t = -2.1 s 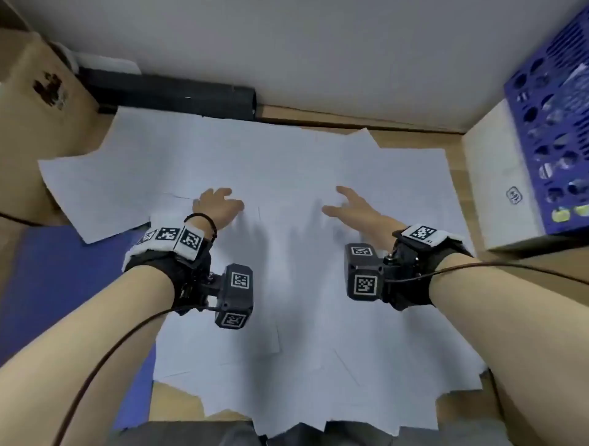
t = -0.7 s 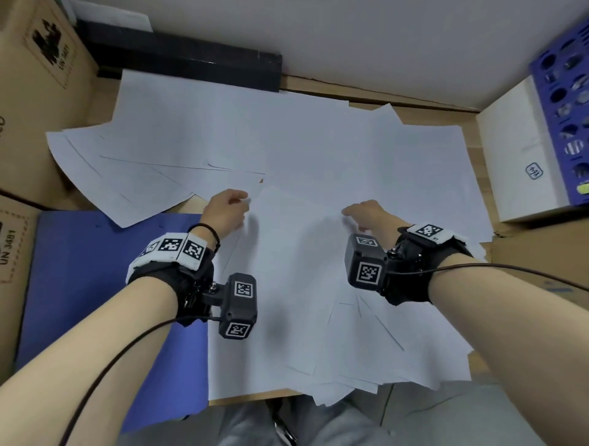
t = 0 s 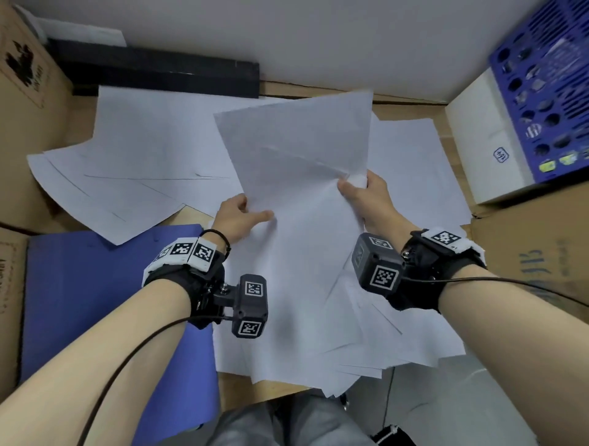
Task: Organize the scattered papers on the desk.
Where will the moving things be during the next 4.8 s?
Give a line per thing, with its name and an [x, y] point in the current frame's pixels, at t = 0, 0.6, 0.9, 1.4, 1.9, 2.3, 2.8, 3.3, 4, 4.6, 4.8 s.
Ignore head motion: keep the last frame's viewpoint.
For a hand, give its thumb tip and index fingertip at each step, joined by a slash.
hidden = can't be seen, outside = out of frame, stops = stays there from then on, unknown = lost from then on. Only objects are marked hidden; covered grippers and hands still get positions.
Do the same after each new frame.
stack of white papers: [299, 198] [294, 172] [277, 172] [306, 183] [306, 210] [309, 208] [292, 191] [283, 58] [258, 102] [241, 190] [221, 196]
fanned bunch of white sheets: [129, 170] [129, 170] [129, 170] [129, 170] [129, 170] [129, 170] [129, 170] [129, 170] [129, 170] [129, 170] [115, 175]
left hand: [271, 212]/[259, 212] [249, 175]/[246, 184] [228, 162]/[209, 166] [226, 183]/[231, 184] [266, 204]/[260, 198] [285, 194]/[280, 188] [257, 175]/[249, 170] [252, 77]/[244, 65] [219, 86]/[205, 76] [131, 159]/[123, 151] [102, 178]/[85, 169]
right hand: [339, 181]/[340, 174] [335, 197]/[335, 196] [313, 238]/[321, 231] [399, 195]/[396, 200] [358, 193]/[356, 200] [344, 163]/[347, 179] [326, 172]/[329, 177] [311, 90]/[308, 81] [285, 93]/[278, 93] [263, 159]/[256, 158] [248, 161]/[239, 161]

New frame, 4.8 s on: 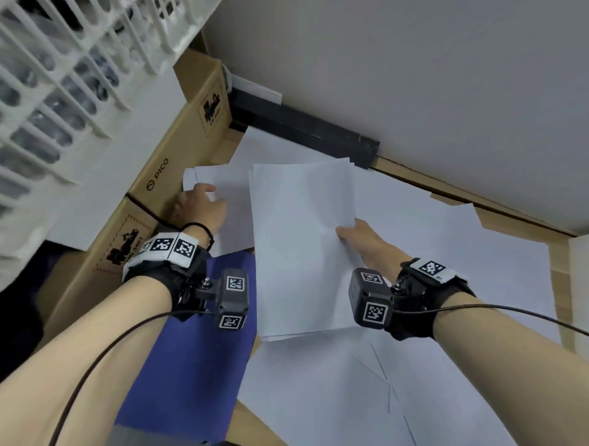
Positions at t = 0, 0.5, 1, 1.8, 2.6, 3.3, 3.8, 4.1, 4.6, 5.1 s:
stack of white papers: [304, 248] [307, 260] [339, 281] [311, 283] [357, 322] [362, 319] [318, 343] [331, 324] [353, 304] [355, 311]
fanned bunch of white sheets: [230, 193] [242, 193] [262, 189] [256, 165] [325, 91] [346, 260] hidden hidden hidden hidden
left hand: [224, 201]/[215, 189] [238, 213]/[220, 206] [246, 192]/[233, 196] [232, 172]/[228, 169] [264, 132]/[242, 137] [290, 303]/[279, 293] [250, 313]/[246, 304] [285, 279]/[273, 272] [294, 238]/[289, 243] [281, 235]/[284, 246]
right hand: [339, 229]/[330, 224] [338, 243]/[333, 240] [371, 270]/[364, 269] [347, 272]/[341, 266] [403, 314]/[407, 302] [415, 325]/[408, 336] [403, 308]/[401, 320] [393, 288]/[383, 318] [391, 321]/[400, 329] [390, 326]/[393, 333]

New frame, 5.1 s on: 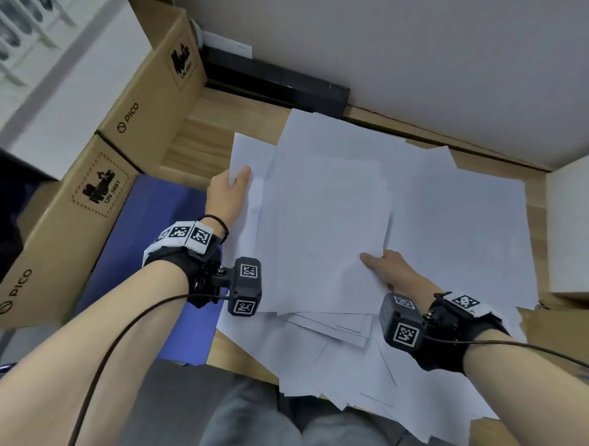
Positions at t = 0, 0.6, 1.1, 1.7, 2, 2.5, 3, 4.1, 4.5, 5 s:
stack of white papers: [322, 239] [342, 248] [347, 254] [355, 252] [361, 249] [355, 247] [339, 245] [375, 182] [386, 191] [396, 121]
left hand: [246, 167]/[252, 180] [242, 202]/[246, 201] [212, 151]/[216, 148] [346, 233]/[361, 204] [349, 259]/[378, 226] [343, 250]/[344, 237] [296, 240]/[302, 234] [316, 161]/[290, 154] [353, 197]/[343, 186] [345, 140]/[341, 116]
right hand: [358, 254]/[361, 260] [374, 263]/[380, 267] [375, 265]/[376, 261] [388, 257]/[388, 258] [404, 238]/[391, 249] [382, 258]/[384, 252] [377, 253]/[380, 258] [424, 224]/[421, 217] [416, 228]/[413, 221] [426, 170]/[422, 152]

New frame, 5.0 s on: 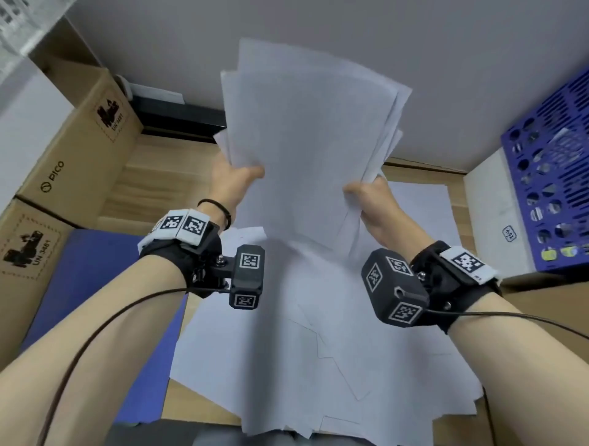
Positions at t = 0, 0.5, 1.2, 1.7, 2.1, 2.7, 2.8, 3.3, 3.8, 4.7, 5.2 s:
stack of white papers: [308, 152] [306, 182] [311, 191] [303, 215] [307, 194] [313, 195] [314, 199] [305, 218] [294, 272] [288, 187] [298, 204]
left hand: [265, 174]/[259, 152] [281, 186]/[266, 165] [264, 204]/[265, 186] [253, 209]/[268, 189] [257, 218]/[265, 196] [265, 210]/[271, 195] [265, 216]/[274, 202] [255, 202]/[245, 172] [266, 218]/[271, 217] [221, 161]/[227, 149] [239, 208]/[249, 193]
right hand: [343, 191]/[339, 175] [358, 211]/[350, 196] [363, 216]/[356, 197] [351, 224]/[343, 212] [355, 234]/[341, 216] [356, 232]/[349, 217] [351, 239]/[343, 227] [345, 212]/[339, 210] [330, 259]/[327, 261] [357, 219]/[360, 208] [349, 238]/[350, 225]

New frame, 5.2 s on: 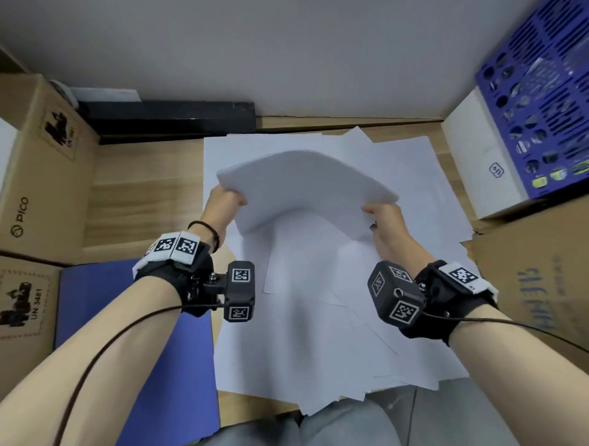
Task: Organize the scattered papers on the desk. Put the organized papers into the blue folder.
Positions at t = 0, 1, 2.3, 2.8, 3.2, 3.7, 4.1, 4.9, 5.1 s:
stack of white papers: [304, 186] [358, 153] [250, 203] [218, 235] [185, 300] [192, 309] [235, 255] [402, 195] [371, 164]
blue folder: [138, 349] [138, 349] [138, 349] [138, 349] [117, 365] [112, 378] [164, 305] [348, 240] [343, 245]
left hand: [243, 204]/[250, 186] [254, 167]/[251, 174] [208, 208]/[213, 199] [165, 234]/[163, 223] [97, 322]/[68, 310] [89, 322]/[79, 346] [118, 237]/[110, 270] [298, 193]/[296, 194] [292, 205]/[303, 210]
right hand: [361, 209]/[360, 196] [419, 183]/[414, 173] [273, 217]/[275, 210] [241, 234]/[244, 225] [207, 289]/[212, 277] [217, 300]/[221, 291] [263, 252]/[262, 246] [421, 205]/[417, 209] [385, 183]/[381, 188]

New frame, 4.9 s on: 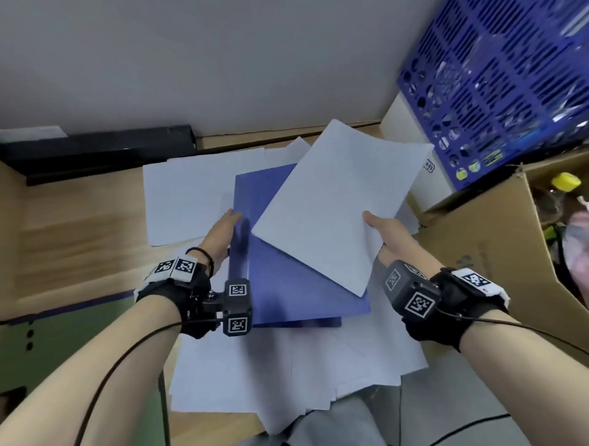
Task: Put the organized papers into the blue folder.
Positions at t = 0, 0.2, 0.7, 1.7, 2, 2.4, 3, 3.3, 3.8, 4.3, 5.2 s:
stack of white papers: [341, 202] [303, 177] [213, 221] [303, 254] [290, 256] [285, 255] [281, 251] [280, 251] [281, 250] [284, 251] [271, 272]
blue folder: [294, 253] [287, 260] [204, 280] [221, 257] [221, 257] [221, 257] [221, 257] [221, 257] [221, 257] [221, 260] [208, 285]
left hand: [240, 213]/[241, 212] [233, 227]/[247, 229] [113, 244]/[148, 248] [211, 254]/[216, 251] [214, 254]/[218, 246] [218, 249]/[222, 237] [221, 228]/[230, 233] [231, 254]/[233, 255] [239, 270]/[223, 267] [240, 261]/[231, 262] [275, 215]/[282, 222]
right hand: [357, 210]/[358, 213] [319, 195]/[320, 198] [232, 233]/[249, 236] [328, 254]/[330, 253] [312, 251]/[310, 252] [308, 250]/[305, 252] [302, 244]/[307, 242] [304, 246]/[307, 243] [303, 246]/[309, 243] [321, 241]/[326, 230] [341, 252]/[338, 246]

